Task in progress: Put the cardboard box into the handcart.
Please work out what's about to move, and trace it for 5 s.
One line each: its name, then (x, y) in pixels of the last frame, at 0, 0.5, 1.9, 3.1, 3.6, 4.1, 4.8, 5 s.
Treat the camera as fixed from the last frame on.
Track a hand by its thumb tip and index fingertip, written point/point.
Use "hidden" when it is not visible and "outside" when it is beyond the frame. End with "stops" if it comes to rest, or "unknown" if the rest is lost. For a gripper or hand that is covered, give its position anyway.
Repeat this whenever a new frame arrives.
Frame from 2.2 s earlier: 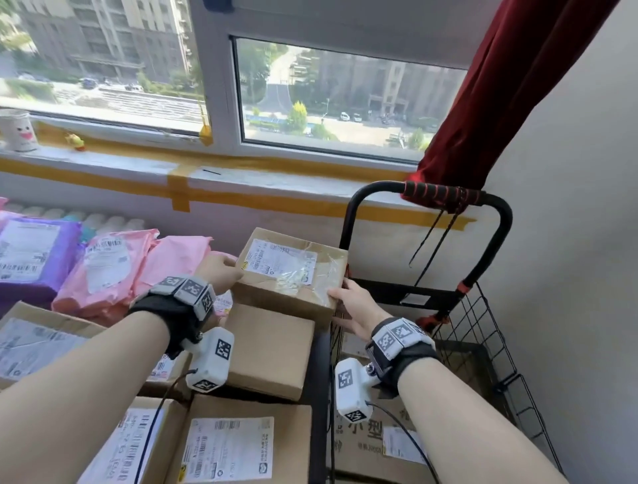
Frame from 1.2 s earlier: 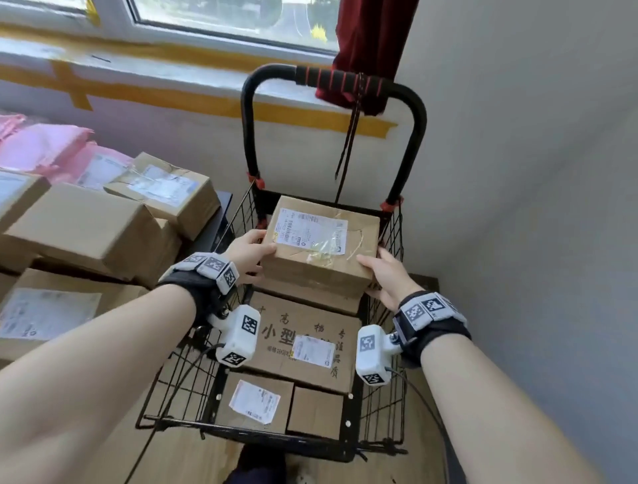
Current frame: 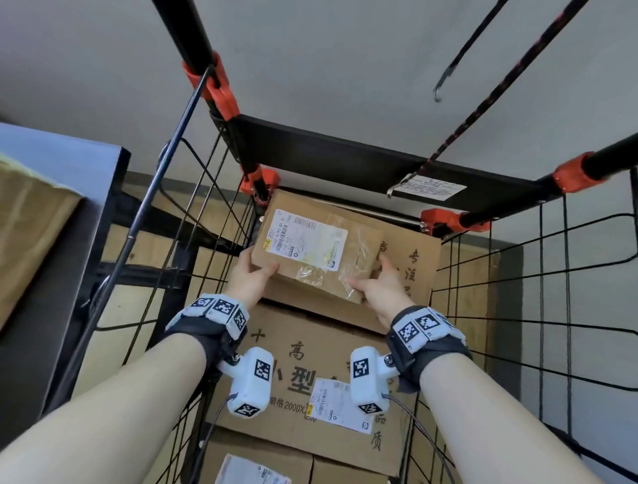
cardboard box with clear tape and label: (317, 247) (301, 232) (301, 240) stops
small plain cardboard box: hidden hidden hidden hidden outside (421, 306) (405, 258) (403, 258)
left hand: (276, 262)/(258, 247) (267, 260)/(239, 250) unknown
right hand: (345, 283)/(369, 254) (341, 267)/(353, 249) unknown

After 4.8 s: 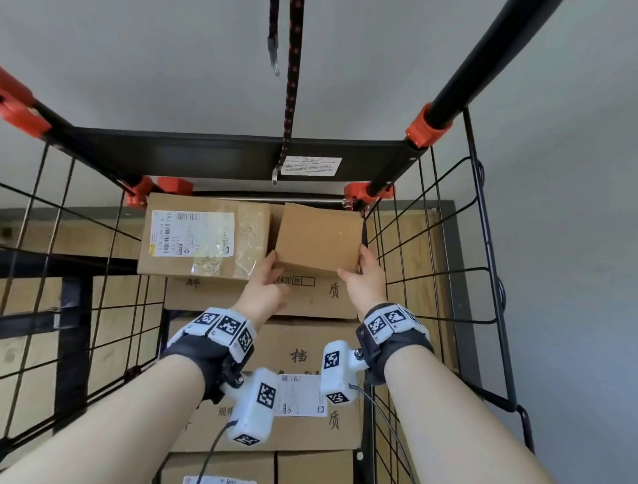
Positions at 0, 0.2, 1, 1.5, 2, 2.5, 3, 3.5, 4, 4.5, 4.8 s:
small cardboard box with large label: hidden hidden hidden hidden hidden outside hidden hidden (221, 450) (241, 332) (226, 325)

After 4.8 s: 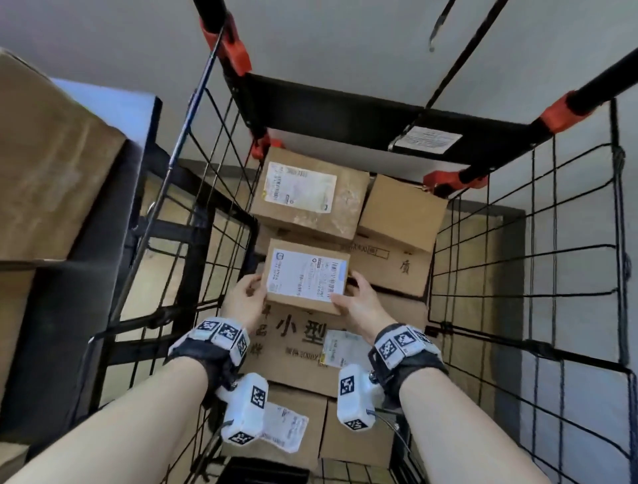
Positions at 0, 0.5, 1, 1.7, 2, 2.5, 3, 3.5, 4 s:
small cardboard box with large label: (305, 276) (301, 261) (299, 272) stops
wide flat cardboard box with label: outside outside outside outside outside outside outside outside (404, 352)
left hand: (268, 280)/(264, 274) (268, 281)/(261, 258) (225, 377)/(246, 338) unknown
right hand: (331, 298)/(350, 272) (333, 290)/(344, 266) (373, 386)/(374, 353) unknown

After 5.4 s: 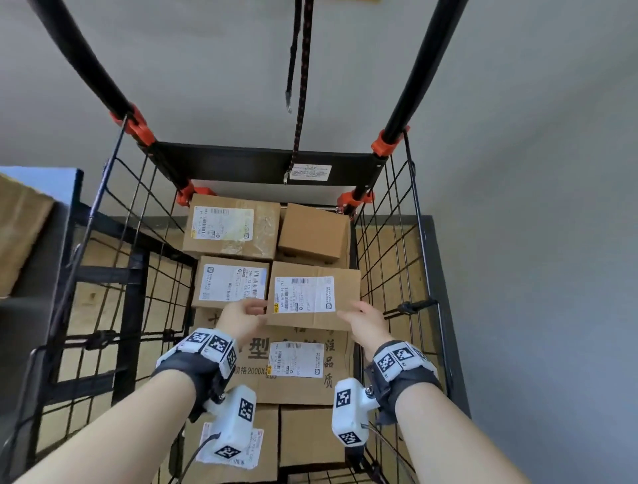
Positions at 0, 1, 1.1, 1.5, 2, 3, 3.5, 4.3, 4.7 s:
narrow cardboard box with large label: outside outside outside outside outside outside (227, 468) (238, 357) (229, 348)

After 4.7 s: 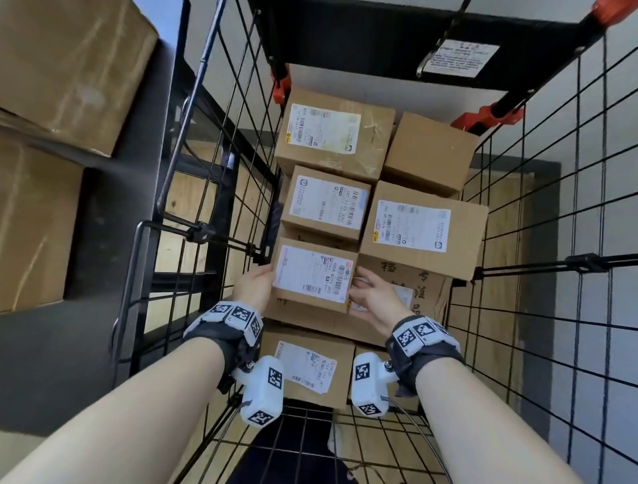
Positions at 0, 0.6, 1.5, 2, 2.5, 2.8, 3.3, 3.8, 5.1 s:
flat taped cardboard box with label: outside outside outside outside outside outside hidden hidden (402, 316)
left hand: (284, 274)/(278, 265) (305, 292)/(317, 280) unknown
right hand: (348, 295)/(354, 271) (405, 290)/(401, 276) unknown

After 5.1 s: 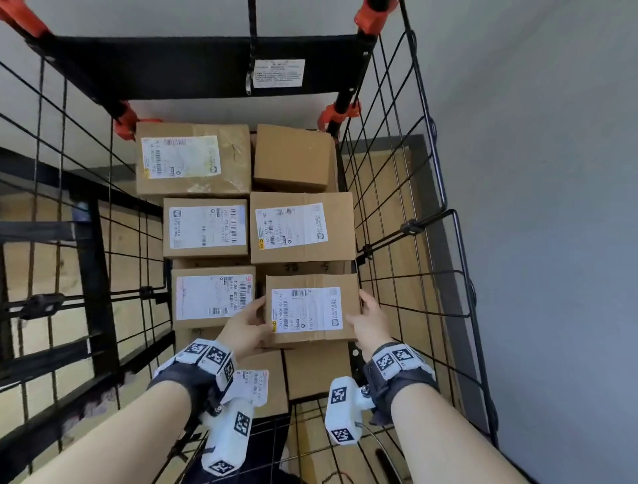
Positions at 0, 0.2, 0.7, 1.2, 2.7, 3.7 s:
flat taped cardboard box with label: (312, 309) (312, 304) (307, 310) (302, 321) stops
left hand: (271, 329)/(266, 299) (272, 329)/(266, 300) (254, 323)/(259, 310) outside unknown
right hand: (349, 315)/(357, 290) (349, 318)/(354, 290) (344, 306)/(347, 288) outside/(216, 466) outside unknown

